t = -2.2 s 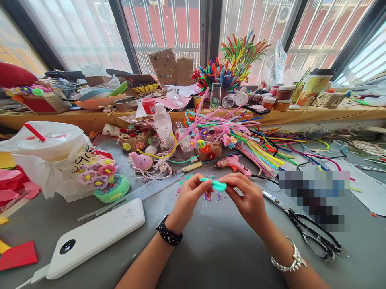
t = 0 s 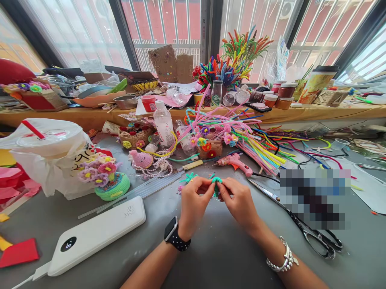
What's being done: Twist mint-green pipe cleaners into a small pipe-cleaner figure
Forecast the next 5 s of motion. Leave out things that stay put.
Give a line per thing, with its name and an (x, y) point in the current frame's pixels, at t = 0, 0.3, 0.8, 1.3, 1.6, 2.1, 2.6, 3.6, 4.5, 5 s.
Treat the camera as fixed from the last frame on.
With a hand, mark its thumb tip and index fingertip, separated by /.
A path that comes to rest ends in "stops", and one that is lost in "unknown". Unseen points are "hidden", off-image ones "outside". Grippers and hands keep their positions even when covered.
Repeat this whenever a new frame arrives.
mint-green pipe-cleaner figure: (216, 184) (217, 181) (218, 182) (220, 187) (222, 185) (222, 187) (222, 182) (218, 179) (217, 185) (227, 175)
left hand: (217, 185)/(216, 186) (216, 183)/(217, 181) (220, 185)/(221, 184) (221, 187)/(218, 186) (220, 188)/(221, 181) (218, 190)/(220, 183) (217, 188)/(219, 183) (221, 186)/(223, 188) (217, 186)/(218, 186) (190, 181)/(191, 174)
right hand: (218, 184)/(215, 193) (219, 181)/(214, 189) (220, 182)/(218, 177) (221, 181)/(220, 188) (222, 179)/(221, 185) (222, 181)/(220, 186) (231, 175)/(223, 176) (225, 183)/(224, 171) (220, 184)/(217, 185) (231, 173)/(227, 167)

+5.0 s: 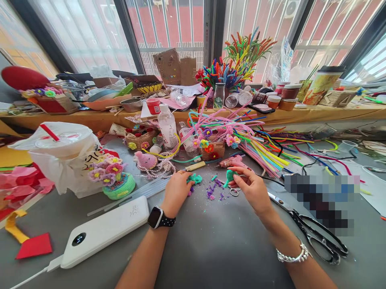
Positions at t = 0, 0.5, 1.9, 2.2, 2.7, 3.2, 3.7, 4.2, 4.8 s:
mint-green pipe-cleaner figure: (229, 177) (230, 172) (231, 168) (230, 171) (227, 177) (219, 185) (220, 186) (216, 177) (223, 172)
mint-green pipe-cleaner figure: (184, 190) (184, 190) (204, 183) (208, 184) (208, 181) (214, 185) (215, 183) (208, 176) (201, 171)
left hand: (193, 182)/(194, 175) (199, 178)/(195, 177) (196, 183)/(202, 174) (200, 183)/(201, 179) (205, 177)/(203, 174) (215, 182)/(212, 174) (218, 184)/(216, 174) (212, 177)/(207, 171) (202, 171)/(200, 163)
right hand: (233, 175)/(229, 169) (237, 173)/(237, 170) (234, 174)/(233, 169) (234, 173)/(233, 169) (233, 173)/(234, 173) (223, 180)/(225, 174) (224, 179)/(226, 174) (213, 188)/(212, 192) (219, 182)/(220, 189)

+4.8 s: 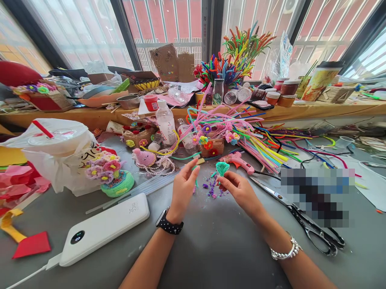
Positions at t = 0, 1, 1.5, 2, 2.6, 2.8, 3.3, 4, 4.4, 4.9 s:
mint-green pipe-cleaner figure: (222, 169) (216, 176) (214, 186) (215, 191) (218, 180) (221, 179) (226, 193) (225, 189) (224, 177) (225, 176)
mint-green pipe-cleaner figure: (196, 183) (196, 183) (196, 183) (196, 183) (196, 183) (196, 183) (196, 183) (199, 170) (211, 168) (222, 170)
left hand: (201, 167)/(199, 159) (217, 178)/(212, 180) (218, 195)/(220, 180) (217, 199)/(218, 187) (218, 186)/(219, 180) (220, 182)/(221, 175) (231, 203)/(231, 204) (203, 174)/(197, 171) (201, 172)/(202, 173) (209, 180)/(214, 177)
right hand: (218, 178)/(219, 185) (218, 182)/(210, 174) (218, 187)/(219, 201) (218, 192)/(220, 205) (219, 189)/(213, 183) (219, 185)/(216, 182) (224, 190)/(226, 197) (224, 178)/(230, 183) (227, 176)/(229, 176) (226, 180)/(223, 173)

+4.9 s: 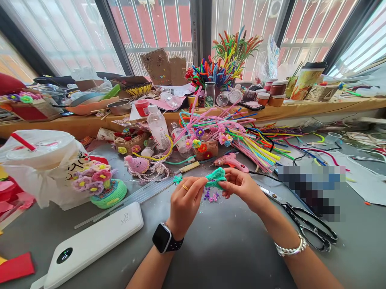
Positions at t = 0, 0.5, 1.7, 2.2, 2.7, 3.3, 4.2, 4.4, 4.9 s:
mint-green pipe-cleaner figure: (218, 180) (219, 178) (210, 169) (216, 175) (219, 173) (222, 176) (226, 169) (226, 170) (217, 181)
mint-green pipe-cleaner figure: (215, 174) (216, 171) (202, 166) (210, 172) (197, 161) (212, 177) (210, 183) (203, 178) (208, 183)
left hand: (203, 185)/(208, 182) (207, 180)/(201, 168) (198, 176)/(190, 172) (203, 178)/(197, 174) (197, 173)/(193, 174) (205, 182)/(204, 179) (213, 186)/(211, 186) (206, 181)/(204, 182) (211, 185)/(213, 175)
right hand: (219, 184)/(216, 176) (221, 180)/(219, 174) (228, 170)/(225, 171) (221, 178)/(220, 177) (224, 174)/(223, 173) (229, 175)/(227, 180) (230, 170)/(226, 176) (228, 170)/(225, 165) (220, 181)/(221, 173)

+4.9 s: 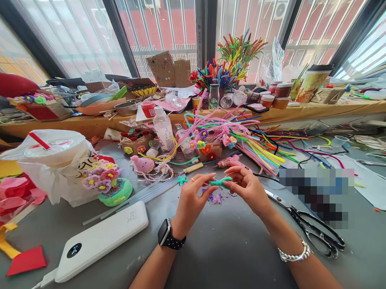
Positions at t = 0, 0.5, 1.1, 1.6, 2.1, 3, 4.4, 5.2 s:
mint-green pipe-cleaner figure: (222, 182) (210, 170) (218, 179) (216, 182) (223, 179) (217, 180) (217, 180) (218, 188)
mint-green pipe-cleaner figure: (214, 184) (212, 181) (209, 178) stops
left hand: (216, 186)/(217, 177) (206, 180)/(207, 181) (216, 181)/(222, 186) (222, 190)/(219, 193) (215, 188)/(220, 176) (212, 187)/(215, 187) (212, 185)/(212, 185) (213, 189)/(220, 189)
right hand: (225, 182)/(226, 174) (232, 172)/(225, 179) (227, 186)/(217, 179) (223, 183)/(218, 180) (223, 183)/(223, 180) (227, 181)/(225, 174) (225, 181)/(223, 184) (225, 184)/(220, 185)

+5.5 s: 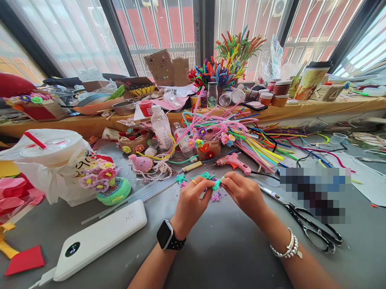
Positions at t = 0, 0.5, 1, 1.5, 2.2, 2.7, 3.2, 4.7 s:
mint-green pipe-cleaner figure: (217, 185) (213, 182) (218, 187) (196, 172) (201, 173) (207, 186) (212, 185) (215, 193)
left hand: (210, 188)/(216, 188) (210, 182)/(203, 186) (214, 189)/(211, 189) (195, 172)/(193, 173) (196, 171)/(198, 166) (205, 177)/(206, 170) (200, 173)/(203, 175) (216, 190)/(218, 195)
right hand: (223, 182)/(222, 186) (222, 187)/(219, 188) (220, 184)/(218, 185) (216, 193)/(213, 194) (220, 187)/(220, 186) (211, 191)/(209, 197) (221, 182)/(220, 189) (221, 189)/(220, 190)

